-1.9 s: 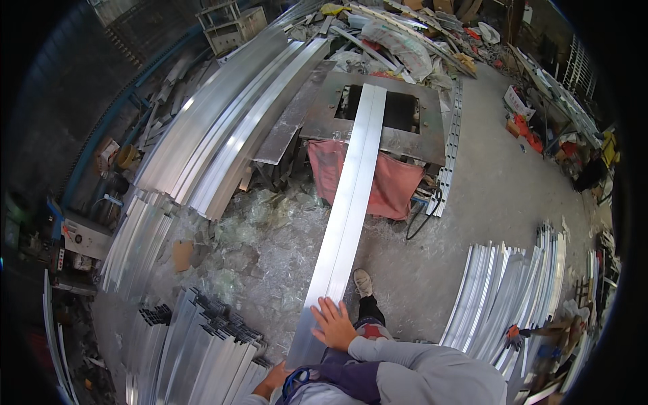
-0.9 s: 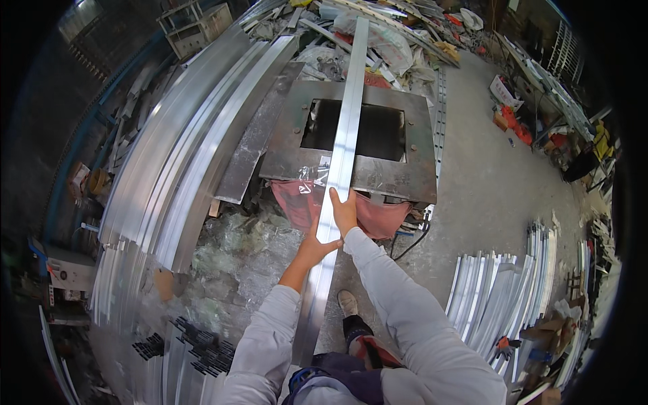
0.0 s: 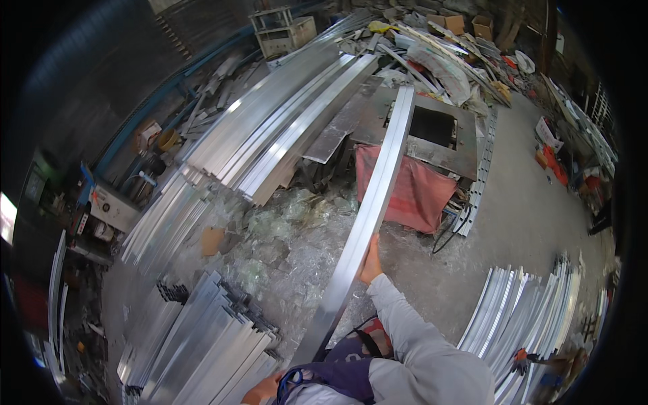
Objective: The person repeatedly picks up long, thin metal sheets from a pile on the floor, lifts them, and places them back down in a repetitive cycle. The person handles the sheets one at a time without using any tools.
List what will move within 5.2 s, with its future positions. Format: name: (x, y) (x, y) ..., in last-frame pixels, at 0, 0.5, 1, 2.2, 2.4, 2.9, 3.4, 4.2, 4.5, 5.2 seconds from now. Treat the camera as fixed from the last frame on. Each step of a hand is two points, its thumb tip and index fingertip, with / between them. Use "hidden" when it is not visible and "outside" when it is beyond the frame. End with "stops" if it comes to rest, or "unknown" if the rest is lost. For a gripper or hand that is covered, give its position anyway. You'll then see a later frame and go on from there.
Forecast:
pair of long silver aluminum profiles: (362, 233) (316, 182) (330, 287) (396, 205) (386, 237) (391, 228) (407, 166) (378, 254) (388, 218) (398, 177)
left hand: (285, 381)/(279, 372) (296, 321)/(290, 305) (251, 296)/(241, 290) (364, 271)/(363, 274) (321, 330)/(329, 341) (326, 324)/(332, 336) (402, 189)/(390, 200) (307, 366)/(306, 379) (329, 306)/(336, 320) (372, 257)/(361, 260)
right hand: (378, 234)/(355, 231) (322, 210)/(334, 187) (324, 303)/(329, 277) (395, 213)/(386, 207) (364, 283)/(359, 279) (362, 280)/(359, 277) (411, 141)/(407, 139) (337, 326)/(333, 322) (369, 255)/(360, 250) (393, 197)/(388, 192)

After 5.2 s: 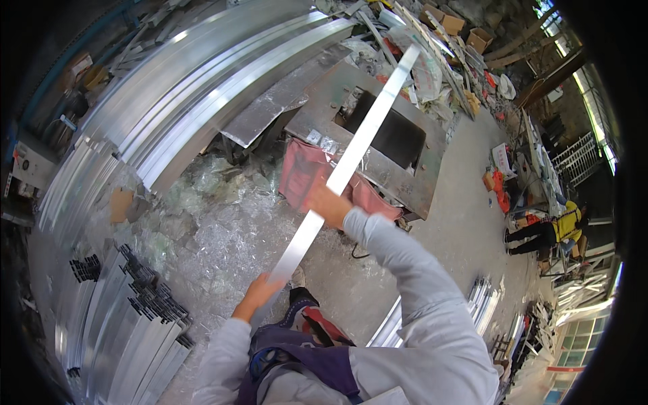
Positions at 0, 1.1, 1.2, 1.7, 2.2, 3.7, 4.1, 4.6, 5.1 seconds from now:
pair of long silver aluminum profiles: (332, 189) (332, 175) (335, 169) (309, 225) (307, 250) (288, 260) (344, 191) (333, 198) (295, 262)
left hand: (284, 281)/(271, 275) (306, 221)/(291, 225) (316, 205)/(299, 213) (254, 326)/(243, 318) (244, 360)/(229, 355) (205, 370)/(215, 377) (297, 263)/(283, 259) (282, 266)/(274, 266) (209, 377)/(210, 382)
right hand: (320, 213)/(315, 206) (343, 153)/(338, 147) (351, 140)/(346, 134) (284, 266)/(279, 260) (262, 312)/(259, 307) (240, 339)/(238, 336) (343, 184)/(338, 181) (334, 188)/(331, 182) (244, 346)/(240, 341)

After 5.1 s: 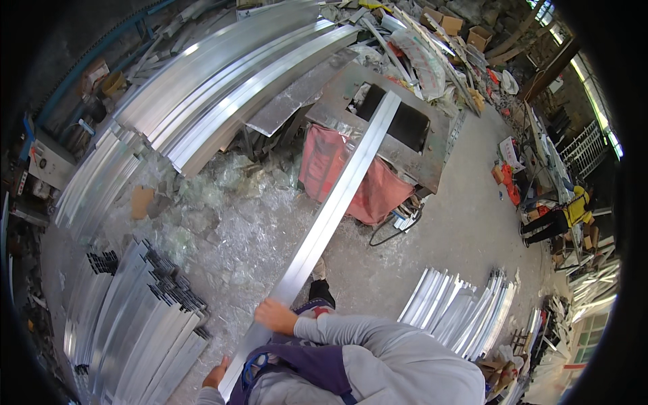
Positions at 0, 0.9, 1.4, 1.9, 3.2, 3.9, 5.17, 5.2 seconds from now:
pair of long silver aluminum profiles: (316, 241) (357, 155) (322, 219) (317, 206) (321, 214) (347, 180) (327, 206) (328, 202)
left hand: (226, 360)/(227, 369) (348, 179)/(332, 191) (264, 317)/(252, 314) (260, 319)/(248, 319) (269, 312)/(255, 309) (311, 270)/(297, 259) (297, 274)/(286, 248) (297, 273)/(286, 247)
right hand: (265, 321)/(261, 317) (367, 134)/(361, 127) (290, 273)/(285, 269) (281, 272)/(275, 267) (293, 253)/(300, 251) (353, 164)/(351, 169) (302, 236)/(311, 231) (306, 234)/(313, 228)

